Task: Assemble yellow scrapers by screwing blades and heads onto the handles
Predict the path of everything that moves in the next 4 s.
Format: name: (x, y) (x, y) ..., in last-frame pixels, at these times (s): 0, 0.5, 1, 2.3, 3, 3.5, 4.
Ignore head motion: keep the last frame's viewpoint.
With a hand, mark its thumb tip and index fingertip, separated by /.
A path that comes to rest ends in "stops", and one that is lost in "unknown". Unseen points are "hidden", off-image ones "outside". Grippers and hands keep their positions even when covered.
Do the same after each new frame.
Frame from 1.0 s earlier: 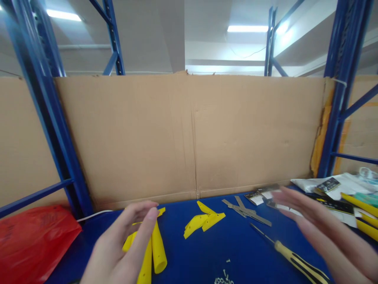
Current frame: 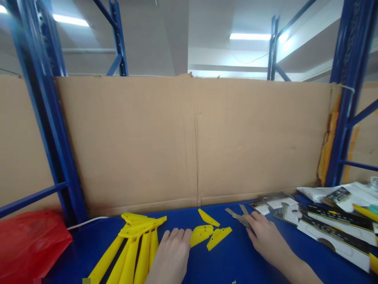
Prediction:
yellow scraper handle: (154, 245) (152, 228) (160, 236) (188, 240) (196, 244) (202, 248) (206, 250)
steel scraper blade: (238, 218) (240, 218) (241, 218) (240, 221) (234, 220) (229, 229) (232, 228)
yellow scraper head plate: (194, 239) (178, 242) stops
steel scraper blade: hidden hidden hidden (288, 244) (277, 236) stops
left hand: (181, 242)/(191, 235) (146, 248)/(156, 233) (151, 244)/(154, 221) (193, 228)/(197, 238) unknown
right hand: (251, 226)/(241, 219) (258, 224)/(247, 219) (256, 225)/(243, 218) (253, 221)/(238, 213) (231, 217)/(227, 213) (227, 223)/(221, 222) (230, 221)/(224, 219)

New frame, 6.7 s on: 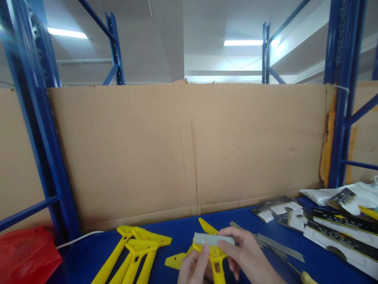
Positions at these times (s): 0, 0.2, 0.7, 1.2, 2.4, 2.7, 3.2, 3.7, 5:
yellow scraper handle: (217, 270) (217, 274) (220, 277) (214, 266) (228, 261) (228, 260) (226, 262) (223, 266) (218, 265)
steel scraper blade: (214, 241) (214, 245) (214, 248) (202, 233) (215, 227) (215, 227) (213, 229) (217, 231) (206, 232)
yellow scraper head plate: (177, 261) (177, 261) (177, 261) hidden (187, 264) (182, 249) (172, 227) (201, 231) (209, 241)
left hand: (206, 240)/(211, 257) (204, 239)/(208, 250) (206, 241)/(210, 253) (198, 236)/(198, 246) (181, 266)/(191, 251) (182, 250)/(185, 252) (177, 226)/(168, 219) (197, 227)/(197, 231) (203, 237)/(200, 227)
right hand: (217, 239)/(215, 238) (217, 244)/(215, 240) (218, 245)/(217, 239) (209, 253)/(212, 260) (220, 250)/(220, 247) (219, 248)/(221, 245) (218, 252)/(217, 252) (214, 260)/(213, 260) (210, 266)/(213, 272)

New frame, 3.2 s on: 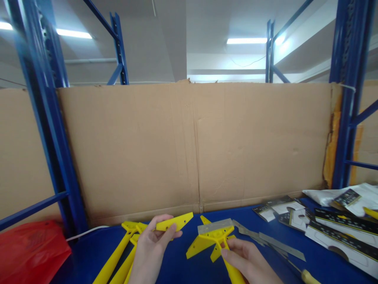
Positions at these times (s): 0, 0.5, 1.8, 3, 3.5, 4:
yellow scraper handle: (227, 258) (224, 261) (220, 261) (227, 255) (227, 256) (226, 258)
steel scraper blade: (215, 226) (218, 228) (208, 229) (215, 222) stops
yellow scraper head plate: (175, 222) (203, 228) (211, 237) (217, 231) stops
left hand: (180, 222)/(170, 215) (199, 224)/(199, 228) (205, 234)/(202, 224) unknown
right hand: (219, 248)/(218, 248) (215, 255)/(215, 256) (212, 261)/(214, 268) (221, 247)/(219, 245) (222, 248)/(219, 247) (221, 250)/(218, 250)

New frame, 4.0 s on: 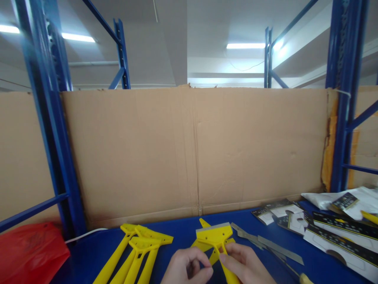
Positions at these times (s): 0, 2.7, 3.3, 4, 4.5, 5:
yellow scraper handle: (225, 261) (224, 263) (221, 227) (191, 218) (192, 218) (201, 220)
steel scraper blade: (213, 227) (209, 232) (208, 237) (207, 243) (208, 245) (219, 252)
yellow scraper head plate: (214, 236) (212, 240) (210, 248) (204, 239) (205, 241) (216, 247)
small silver screw: hidden hidden hidden hidden (227, 280) (217, 263)
right hand: (220, 253)/(216, 253) (221, 252)/(223, 254) (225, 233)/(216, 248) outside (234, 280)/outside (219, 264)/(220, 274)

